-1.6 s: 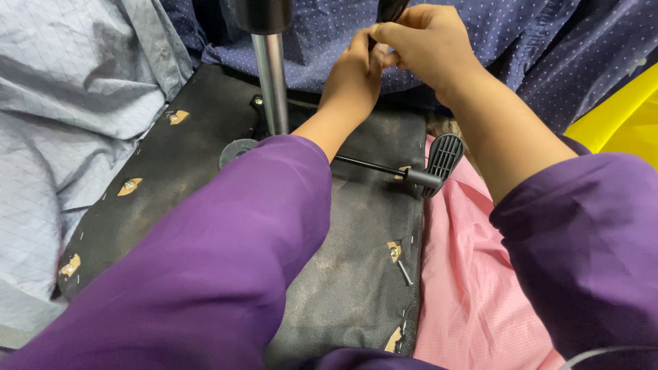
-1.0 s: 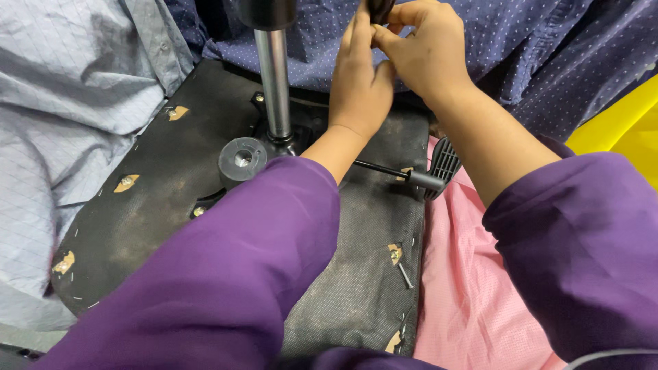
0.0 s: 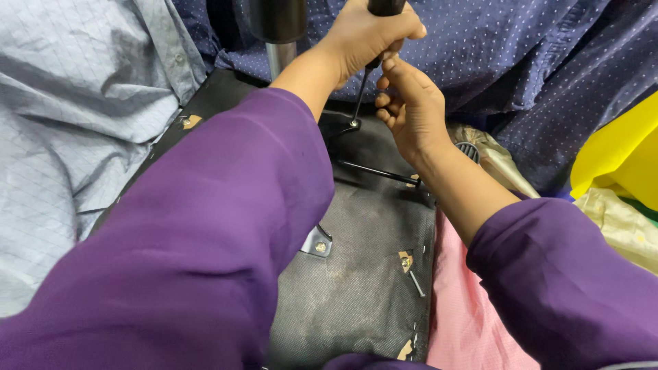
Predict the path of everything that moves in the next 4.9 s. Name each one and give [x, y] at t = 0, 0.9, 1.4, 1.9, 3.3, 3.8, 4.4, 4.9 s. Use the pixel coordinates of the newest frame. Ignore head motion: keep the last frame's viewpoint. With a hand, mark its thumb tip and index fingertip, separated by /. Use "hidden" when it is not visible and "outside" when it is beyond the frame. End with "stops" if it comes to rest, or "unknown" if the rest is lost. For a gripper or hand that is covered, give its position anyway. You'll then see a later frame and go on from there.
black-handled screwdriver: [377, 49] [383, 60] [385, 66] [415, 18] hidden [359, 173] [348, 229] [334, 236]
silver bolt: hidden hidden hidden hidden [393, 265] [384, 260] [397, 246] [413, 194]
left hand: [418, 27]/[405, 35] [434, 37]/outside [445, 20]/[428, 34] [456, 35]/[435, 29] [450, 40]/[432, 47] [426, 227]/[426, 196] [388, 243]/[376, 243] [383, 233]/[371, 231]
right hand: [391, 64]/[383, 63] [378, 61]/[376, 47] [365, 82]/[366, 74] [365, 90]/[365, 82] [407, 189]/[389, 182] [391, 281]/[378, 249] [400, 246]/[397, 238] [427, 195]/[418, 188]

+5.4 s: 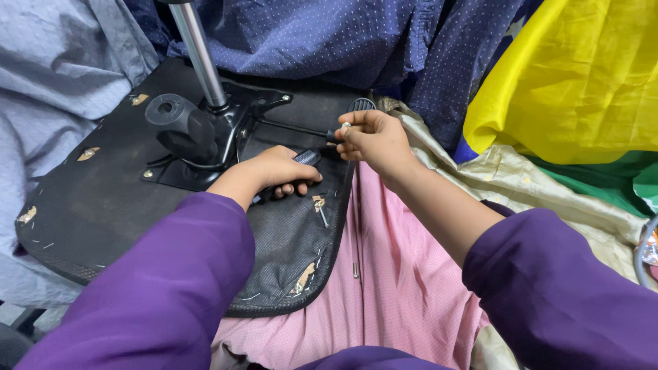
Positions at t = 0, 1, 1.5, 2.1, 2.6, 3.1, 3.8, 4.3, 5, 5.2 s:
silver bolt: [347, 126] [340, 91] hidden hidden [338, 136] [339, 137] [338, 126] [345, 133] hidden hidden
right hand: [344, 130]/[341, 121] [345, 94]/[344, 89] [343, 107]/[342, 111] [349, 108]/[344, 113] [346, 124]/[341, 129] [341, 130]/[347, 146] [342, 132]/[342, 113] [345, 137]/[340, 130] [351, 144]/[345, 137] [348, 142]/[346, 139]

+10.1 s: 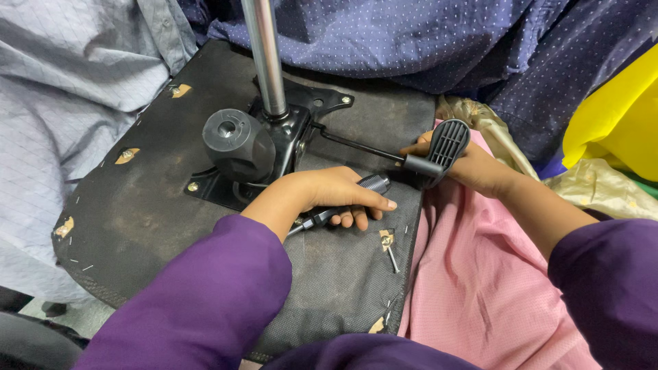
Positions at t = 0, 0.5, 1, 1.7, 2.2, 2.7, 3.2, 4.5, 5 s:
right hand: [421, 164]/[408, 156] [423, 161]/[409, 155] [416, 162]/[409, 155] [416, 164]/[403, 152] [418, 160]/[405, 151] [414, 162]/[399, 149] [417, 160]/[402, 151] [409, 168]/[415, 146] [425, 157]/[410, 154]

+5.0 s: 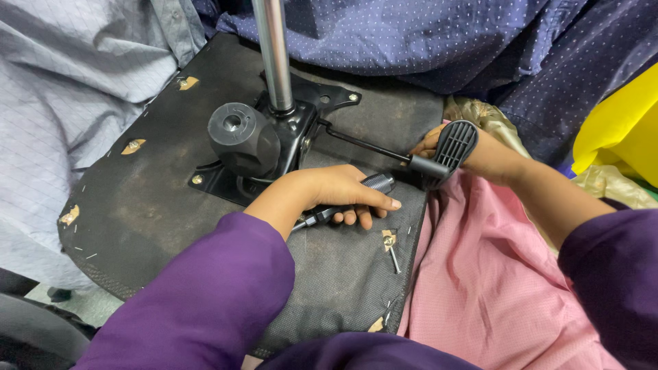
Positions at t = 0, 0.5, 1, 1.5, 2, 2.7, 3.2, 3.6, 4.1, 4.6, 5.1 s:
right hand: [431, 159]/[416, 156] [414, 143]/[402, 142] [414, 153]/[405, 155] [419, 152]/[411, 157] [406, 150]/[408, 146] [426, 155]/[416, 151] [425, 153]/[412, 147] [416, 151]/[422, 151] [426, 145]/[404, 152] [420, 151]/[411, 154] [400, 150]/[427, 152]

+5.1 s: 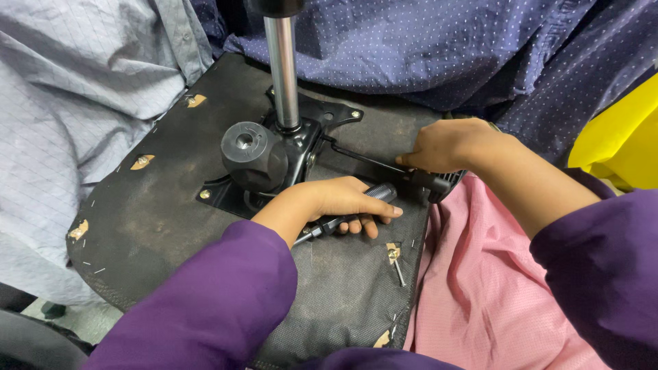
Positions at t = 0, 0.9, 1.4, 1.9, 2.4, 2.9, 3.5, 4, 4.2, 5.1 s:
black-handled screwdriver: [334, 223] [333, 222] [374, 168] [446, 85] [500, 64] [494, 64] [482, 72] [489, 77] [489, 76] [489, 87]
left hand: [396, 214]/[381, 225] [396, 213]/[381, 225] [451, 173]/[428, 171] [508, 45]/outside [482, 112]/[439, 0] [405, 173]/[397, 156] [405, 176]/[411, 171] [399, 173]/[414, 167] stops
right hand: [404, 163]/[429, 165] [419, 167]/[415, 167] [418, 133]/[409, 131] [453, 90]/[449, 55] [493, 58]/[525, 23] [481, 53]/[519, 6] [467, 67]/[500, 21] [476, 72]/[509, 28] [474, 72]/[505, 35] [474, 82]/[505, 38]

